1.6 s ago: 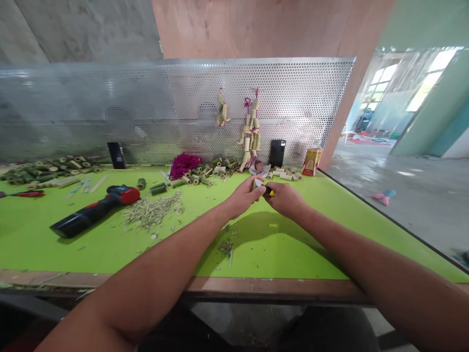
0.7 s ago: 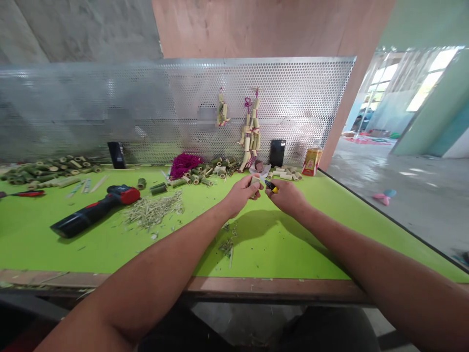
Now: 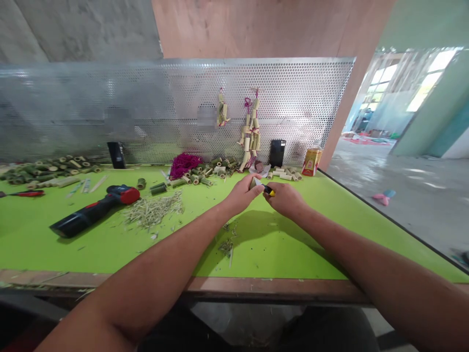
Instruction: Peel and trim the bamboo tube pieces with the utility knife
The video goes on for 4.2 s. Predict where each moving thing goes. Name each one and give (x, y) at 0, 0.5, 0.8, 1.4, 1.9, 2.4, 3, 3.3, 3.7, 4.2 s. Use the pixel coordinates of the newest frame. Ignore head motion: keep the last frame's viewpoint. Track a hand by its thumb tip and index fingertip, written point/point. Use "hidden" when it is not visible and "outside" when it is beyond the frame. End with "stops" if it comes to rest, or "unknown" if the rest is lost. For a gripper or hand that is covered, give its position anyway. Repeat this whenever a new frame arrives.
left hand: (265, 186)/(262, 178) (266, 187)/(262, 178) (265, 187)/(263, 179) (266, 186)/(262, 182) (259, 182)/(258, 176) (257, 181)/(263, 175) (263, 188)/(263, 176) (264, 186)/(262, 179) stops

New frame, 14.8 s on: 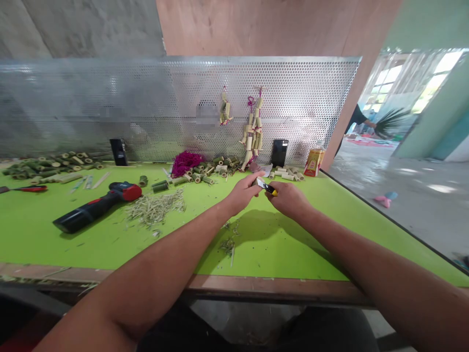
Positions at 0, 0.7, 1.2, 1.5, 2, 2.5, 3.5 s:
yellow and black utility knife: (272, 191) (274, 190) (275, 187) (277, 184) (273, 190) (272, 190) (281, 183)
left hand: (262, 185)/(265, 173) (270, 184)/(265, 176) (266, 178)/(263, 178) (263, 182)/(263, 174) (263, 186)/(266, 176) (263, 187)/(266, 177) (251, 171)/(261, 175)
right hand: (270, 193)/(269, 194) (269, 191)/(269, 191) (273, 189)/(273, 189) (273, 188)/(272, 187) (270, 192)/(270, 194) (271, 192)/(271, 193) (273, 185)/(273, 185)

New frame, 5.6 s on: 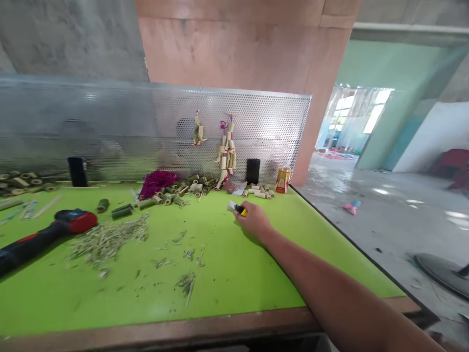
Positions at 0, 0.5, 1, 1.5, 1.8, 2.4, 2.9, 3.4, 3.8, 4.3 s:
yellow and black utility knife: (242, 210) (242, 210) (239, 214) (232, 216) (225, 222) stops
short peeled bamboo tube: hidden hidden hidden hidden (222, 219) (213, 217) (211, 212) (208, 209) (217, 227) (219, 231)
brown sandpaper piece: (229, 186) (229, 186) (229, 186) (229, 186) (229, 186) (229, 186) (226, 188) (237, 185) (222, 216) (224, 218)
right hand: (237, 212)/(241, 211) (232, 216)/(237, 214) (233, 215)/(237, 212) (230, 215)/(233, 213) (226, 222)/(231, 222) (241, 199)/(244, 199) (226, 189)/(229, 181) (239, 184)/(239, 184) (220, 219)/(226, 218) (222, 223)/(227, 223)

